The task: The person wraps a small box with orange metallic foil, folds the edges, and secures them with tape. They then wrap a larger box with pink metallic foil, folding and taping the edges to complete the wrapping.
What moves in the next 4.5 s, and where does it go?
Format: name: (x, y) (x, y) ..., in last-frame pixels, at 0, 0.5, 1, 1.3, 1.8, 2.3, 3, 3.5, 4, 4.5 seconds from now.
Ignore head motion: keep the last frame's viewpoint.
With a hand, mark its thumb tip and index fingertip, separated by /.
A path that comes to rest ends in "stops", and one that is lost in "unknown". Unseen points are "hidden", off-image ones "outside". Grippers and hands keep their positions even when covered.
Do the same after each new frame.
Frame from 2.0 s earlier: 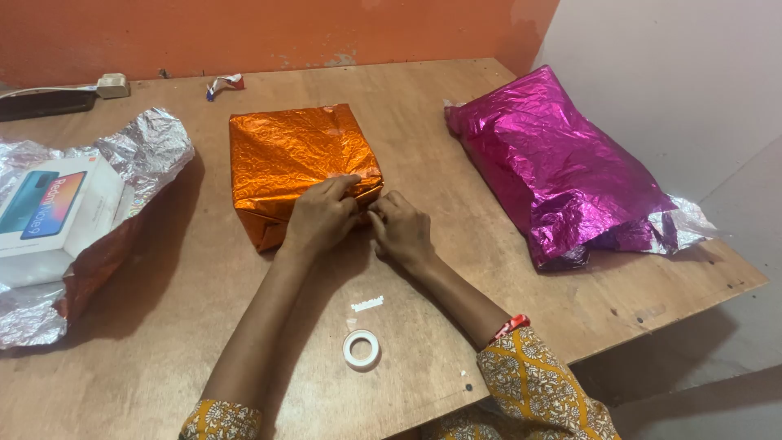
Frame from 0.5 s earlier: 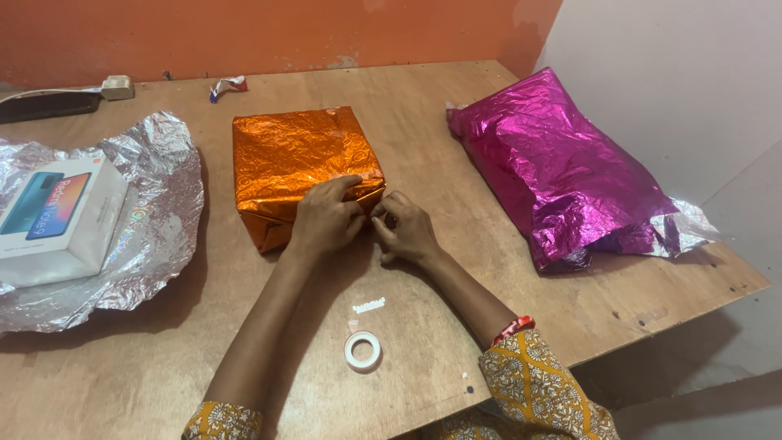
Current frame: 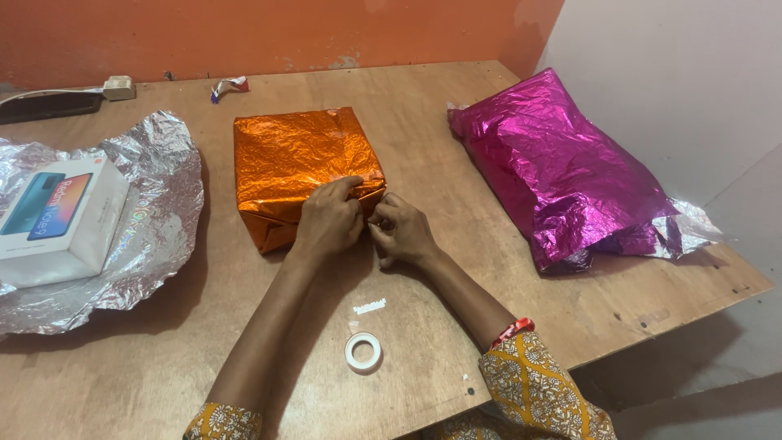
left hand: (360, 213)/(356, 210) (359, 212)/(357, 212) (352, 208)/(359, 196) (365, 227)/(367, 213) (358, 206)/(356, 210) (367, 235)/(362, 222) (361, 223)/(356, 225) (366, 222)/(359, 222) (360, 209)/(358, 203) (353, 225)/(351, 220)
right hand: (373, 227)/(377, 223) (377, 230)/(380, 226) (382, 234)/(378, 227) (384, 230)/(382, 225) (369, 245)/(385, 235) (374, 239)/(373, 230) (378, 243)/(393, 232) (379, 225)/(393, 213) (382, 227)/(382, 210) (376, 229)/(380, 215)

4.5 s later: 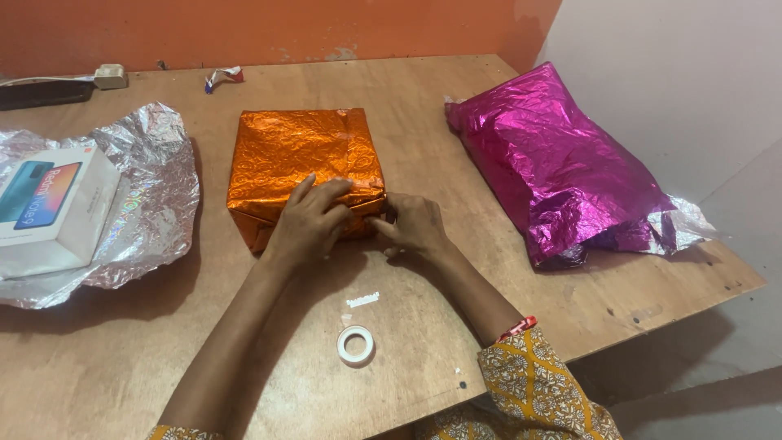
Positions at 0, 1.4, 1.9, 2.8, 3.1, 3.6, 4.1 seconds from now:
left hand: (347, 219)/(346, 214) (353, 213)/(346, 196) (352, 208)/(344, 191) (352, 225)/(349, 182) (355, 212)/(351, 184) (346, 229)/(332, 180) (340, 219)/(332, 181)
right hand: (372, 223)/(376, 209) (361, 226)/(362, 187) (361, 217)/(364, 186) (369, 215)/(365, 193) (365, 213)/(366, 194) (362, 222)/(361, 188) (361, 216)/(362, 188)

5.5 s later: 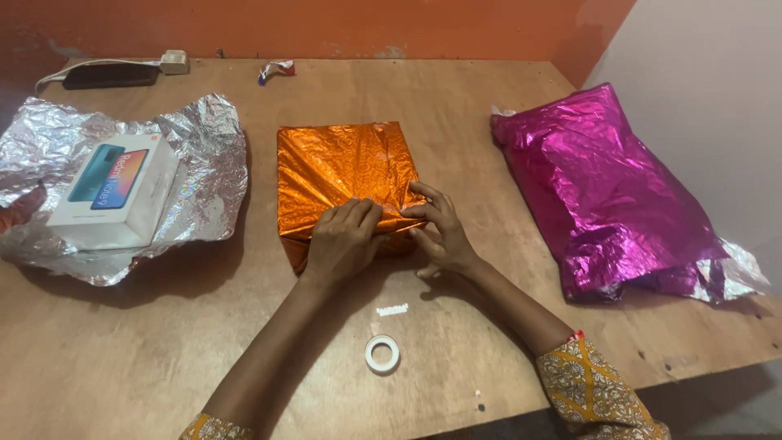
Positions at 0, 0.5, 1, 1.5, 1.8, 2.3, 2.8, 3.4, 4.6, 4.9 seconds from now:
orange foil-wrapped box: (347, 189) (354, 205) stops
left hand: (385, 238)/(378, 207) (395, 271)/(375, 219) (395, 277)/(383, 229) (391, 282)/(385, 251) (391, 278)/(386, 247) (407, 273)/(388, 226) (400, 296)/(400, 260) (307, 265)/(289, 223) (250, 312)/(239, 267) (362, 317)/(362, 271)
right hand: (413, 230)/(405, 211) (414, 267)/(423, 211) (409, 268)/(421, 214) (413, 266)/(419, 219) (406, 264)/(415, 217) (405, 256)/(413, 221) (411, 257)/(412, 225) (413, 259)/(411, 226) (416, 251)/(411, 221) (411, 252)/(410, 220)

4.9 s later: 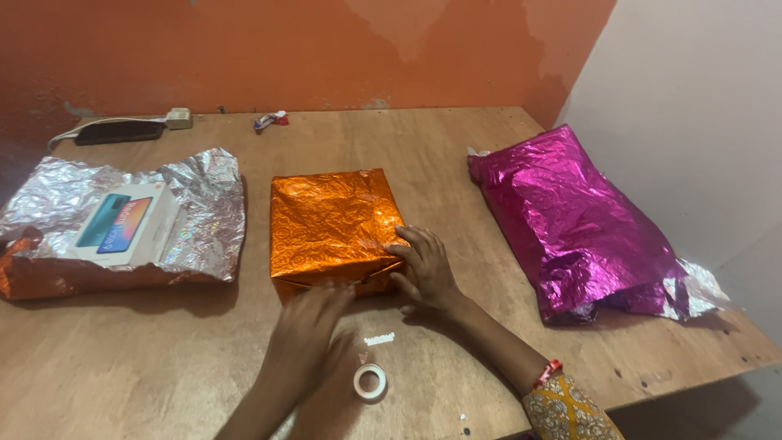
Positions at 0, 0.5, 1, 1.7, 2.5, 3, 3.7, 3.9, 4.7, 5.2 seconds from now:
orange foil-wrapped box: (335, 235) (338, 234) (334, 238) (339, 238) (360, 223) (326, 232) (335, 236) (337, 250) (359, 250) (365, 255)
left hand: (349, 334)/(346, 291) (370, 284)/(357, 248) (366, 282)/(354, 249) (287, 249)/(270, 239) (314, 264)/(310, 252) (260, 240)/(309, 233) (253, 254)/(250, 247) (267, 260)/(267, 249) (283, 254)/(322, 249) (268, 246)/(276, 240)
right hand: (391, 273)/(387, 243) (385, 280)/(394, 247) (389, 280)/(390, 250) (424, 244)/(413, 250) (461, 302)/(430, 218) (403, 344)/(382, 247) (411, 272)/(417, 219) (430, 243)/(415, 235) (437, 240)/(406, 230) (468, 223)/(424, 220)

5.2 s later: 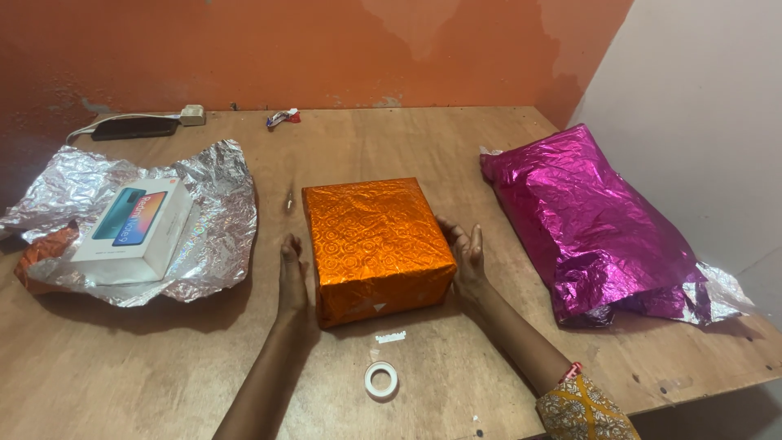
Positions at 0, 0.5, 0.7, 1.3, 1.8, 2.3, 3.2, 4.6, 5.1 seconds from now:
orange foil-wrapped box: (378, 251) (379, 258) (380, 258) (383, 269) (388, 276) (395, 274) (390, 249) (424, 217) (450, 212)
left hand: (283, 240)/(290, 234) (299, 248)/(339, 236) (298, 248)/(338, 236) (294, 232)/(324, 207) (297, 229)/(318, 210) (302, 227)/(307, 222) (335, 266)/(344, 242) (392, 254)/(364, 218) (420, 250)/(387, 218)
right hand: (481, 221)/(436, 217) (453, 230)/(413, 227) (456, 236)/(414, 232) (468, 224)/(429, 216) (452, 226)/(409, 222) (475, 224)/(436, 215) (490, 224)/(439, 212) (470, 240)/(484, 200) (672, 223)/(722, 243)

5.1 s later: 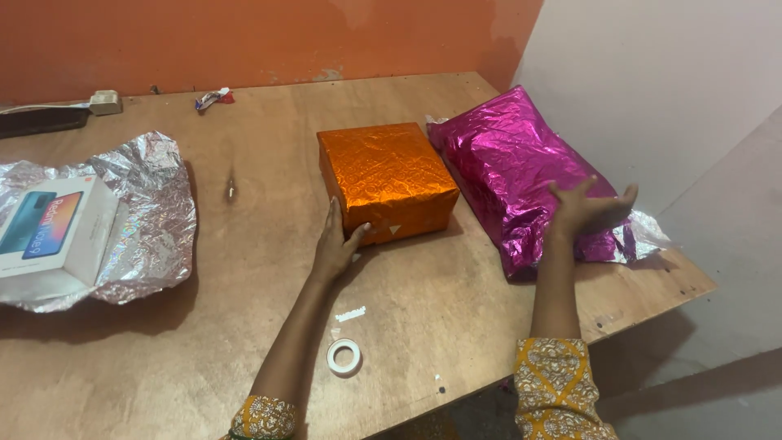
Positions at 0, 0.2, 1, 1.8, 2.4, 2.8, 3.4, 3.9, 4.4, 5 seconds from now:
orange foil-wrapped box: (387, 182) (386, 184) (392, 180) (389, 183) (431, 193) (519, 211) (519, 211) (500, 184) (501, 175) (501, 175)
pink metallic foil sheet: (525, 183) (523, 182) (509, 172) (485, 168) (559, 105) (436, 109) (338, 202) (340, 205) (323, 201) (255, 216)
left hand: (367, 224)/(332, 195) (367, 225)/(332, 197) (369, 220)/(335, 191) (361, 219)/(331, 190) (405, 230)/(378, 198) (470, 328)/(469, 296) (300, 247)/(283, 213) (316, 264)/(292, 225) (236, 240)/(246, 232) (164, 255)/(175, 254)
right hand: (595, 172)/(637, 185) (573, 184)/(578, 196) (557, 175)/(593, 204) (526, 175)/(524, 177) (617, 165)/(602, 155) (502, 151)/(490, 142) (390, 219)/(386, 216) (472, 210)/(481, 172) (379, 234)/(386, 185) (445, 187)/(440, 180)

